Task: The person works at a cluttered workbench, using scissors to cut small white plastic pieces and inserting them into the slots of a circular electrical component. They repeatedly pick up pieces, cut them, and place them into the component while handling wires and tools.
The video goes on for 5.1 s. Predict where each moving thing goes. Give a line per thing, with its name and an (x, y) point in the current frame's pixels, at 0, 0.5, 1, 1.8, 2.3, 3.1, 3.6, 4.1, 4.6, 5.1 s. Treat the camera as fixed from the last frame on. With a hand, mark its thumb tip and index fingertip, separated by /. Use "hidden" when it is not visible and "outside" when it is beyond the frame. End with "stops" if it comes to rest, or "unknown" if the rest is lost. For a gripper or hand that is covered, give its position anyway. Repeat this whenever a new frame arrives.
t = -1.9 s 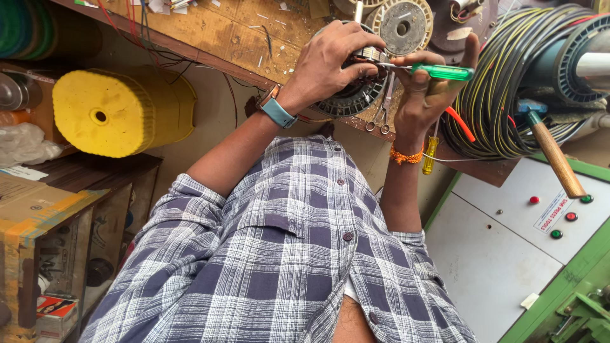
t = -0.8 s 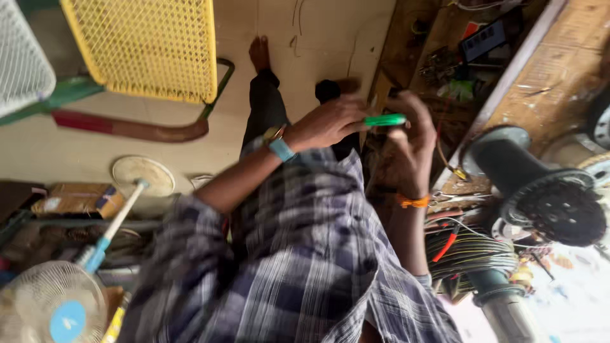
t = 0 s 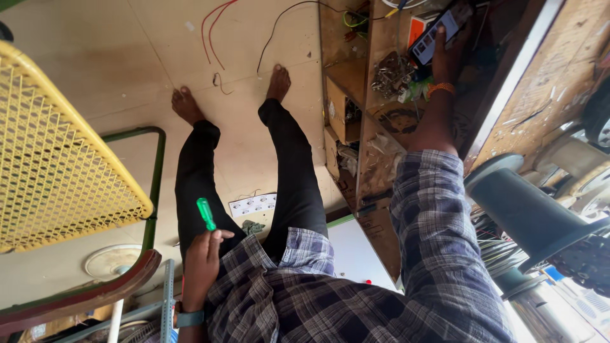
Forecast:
green-handled screwdriver: (209, 220) (202, 211) (339, 169) (541, 209) hidden hidden hidden hidden (601, 157) (601, 157)
steel scissors: (609, 193) (609, 193) (609, 193) (609, 193) (609, 193) (609, 193) (609, 193) (609, 193) (609, 193) outside
left hand: (217, 232)/(228, 234) (211, 221)/(223, 223) (321, 189)/(323, 192) outside outside outside unknown
right hand: (440, 17)/(478, 4) (442, 19)/(475, 7) (522, 74)/(503, 64) (544, 200)/(532, 192) (503, 191)/(493, 182) (460, 163)/(452, 154) (443, 168)/(437, 161) (512, 210)/(512, 211) (484, 188)/(510, 197) outside/(605, 215)

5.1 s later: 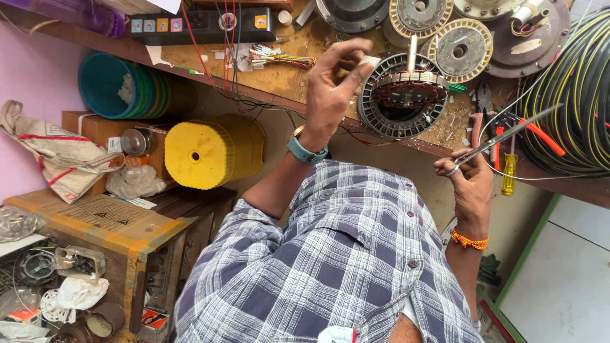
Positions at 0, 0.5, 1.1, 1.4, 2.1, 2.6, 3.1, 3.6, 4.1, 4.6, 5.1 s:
steel scissors: (496, 141) (411, 140) (405, 129) (509, 141) (428, 151) (406, 133) (416, 132) (415, 128) (398, 137) (419, 148) (435, 136)
small white plastic piece: (369, 63) (413, 101) (393, 99) (414, 96) (418, 108) (407, 100) (398, 84) (403, 93) (398, 101) (389, 81) (382, 117)
left hand: (373, 70)/(368, 50) (410, 95)/(416, 86) (394, 88)/(392, 86) (403, 96)/(405, 95) (419, 102)/(422, 100) (407, 94)/(406, 93) (399, 75)/(400, 73) (396, 87)/(404, 82) (394, 94)/(396, 95) (386, 77)/(393, 72) (373, 114)/(378, 113)
right hand: (444, 165)/(452, 155) (394, 185)/(384, 150) (385, 176)/(386, 164) (430, 142)/(451, 115) (405, 175)/(403, 136) (382, 184)/(380, 147) (387, 175)/(389, 157) (380, 179)/(381, 142) (374, 185)/(375, 155) (400, 163)/(400, 150) (424, 148)/(426, 146)

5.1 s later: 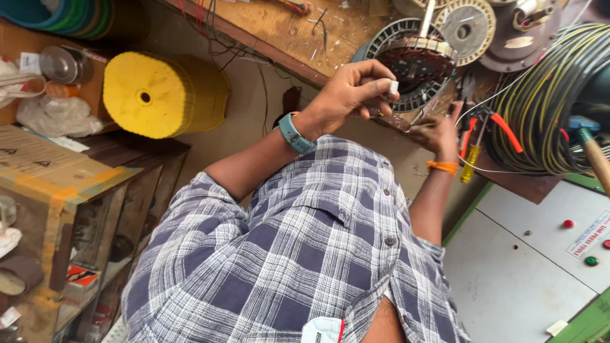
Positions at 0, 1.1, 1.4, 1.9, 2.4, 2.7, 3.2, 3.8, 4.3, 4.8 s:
small white plastic piece: (394, 88) (456, 111) (441, 97) (468, 104) (467, 88) (459, 99) (473, 93) hidden hidden hidden
left hand: (385, 83)/(390, 82) (454, 111)/(453, 111) (438, 105)/(436, 99) (461, 113)/(462, 99) (457, 95)/(460, 85) (458, 107)/(459, 97) (468, 97)/(461, 94) (455, 85)/(450, 79) (446, 94)/(441, 84) (422, 130)/(452, 119)
right hand: (410, 127)/(411, 124) (455, 114)/(462, 112) (445, 104)/(447, 99) (475, 110)/(478, 99) (464, 93)/(473, 83) (455, 102)/(466, 97) (472, 103)/(484, 93) (455, 78)/(450, 72) (437, 90)/(440, 85) (446, 125)/(434, 119)

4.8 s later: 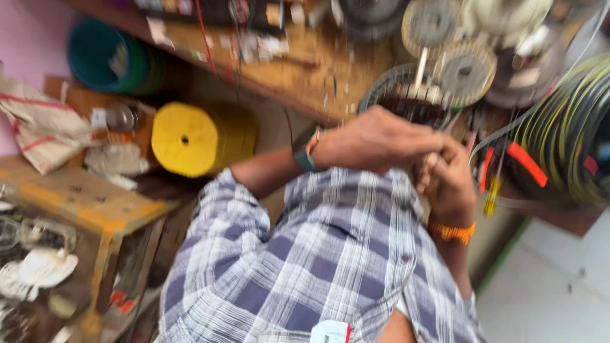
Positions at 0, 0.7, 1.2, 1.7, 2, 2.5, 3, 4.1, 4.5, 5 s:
copper-wound stator with shaft: (415, 101) (401, 102) (393, 102) (395, 101) (399, 97) (396, 98) (388, 99) (399, 90) (408, 90) (407, 101)
small white plastic piece: hidden (426, 108) (416, 109) (412, 110) (414, 109) (412, 110) (411, 112) (412, 107) (416, 106) hidden
left hand: (408, 164)/(432, 153) (410, 116)/(415, 94) (409, 117)/(418, 95) (407, 113)/(412, 97) (408, 114)/(413, 99) (410, 116)/(413, 99) (408, 117)/(410, 99) (412, 110)/(408, 88) (417, 108)/(410, 92) (413, 138)/(411, 113)
right hand: (432, 160)/(423, 155) (431, 109)/(434, 108) (423, 113)/(425, 110) (419, 114)/(420, 110) (419, 114)/(421, 110) (417, 116)/(416, 112) (418, 119)/(412, 111) (410, 108)/(418, 89) (413, 105)/(421, 91) (408, 135)/(422, 117)

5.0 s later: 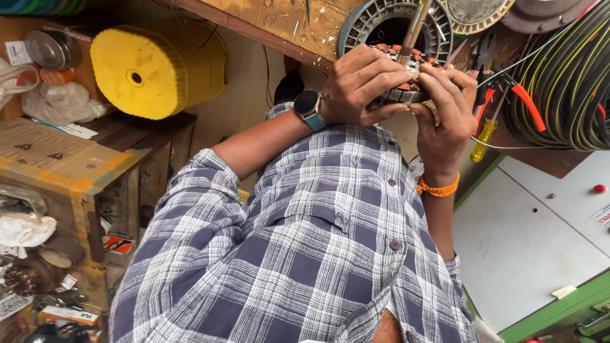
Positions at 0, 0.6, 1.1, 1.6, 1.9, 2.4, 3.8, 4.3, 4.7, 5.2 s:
copper-wound stator with shaft: (400, 76) (404, 82) (392, 27) hidden hidden hidden hidden hidden hidden hidden
translucent plastic bag: hidden hidden hidden hidden hidden hidden (463, 57) (434, 56) (438, 55) (430, 64)
left hand: (407, 108)/(408, 74) (408, 102)/(423, 65) (388, 51)/outside (335, 85)/(337, 86) (349, 148)/(352, 140) (342, 110)/(340, 102) unknown
right hand: (401, 104)/(422, 76) (449, 107)/(455, 89) (454, 137)/(450, 130) (412, 144)/(407, 140) (418, 152)/(414, 148) (418, 111)/(414, 106) (499, 83)/(501, 74) (468, 37)/(468, 33) (465, 36)/(463, 33) (467, 29)/(464, 28)

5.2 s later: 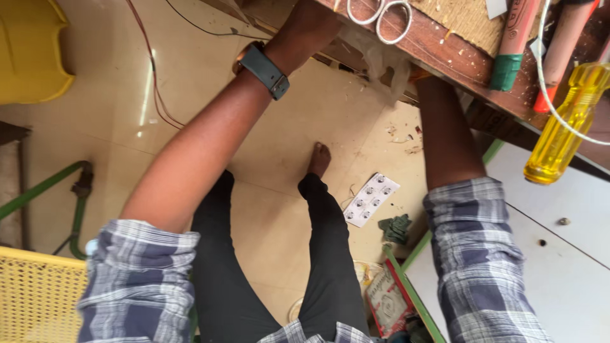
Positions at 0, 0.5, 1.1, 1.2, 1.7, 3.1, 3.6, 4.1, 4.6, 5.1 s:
translucent plastic bag: (379, 55) (371, 51) (418, 86) (398, 73) outside hidden hidden hidden hidden hidden
left hand: (337, 18)/(335, 19) (304, 14)/(309, 14) (400, 66)/(393, 22) (375, 70)/(355, 13) outside unknown
right hand: outside outside outside/(450, 1) (470, 31)/(450, 28) (500, 151)/(491, 187) unknown

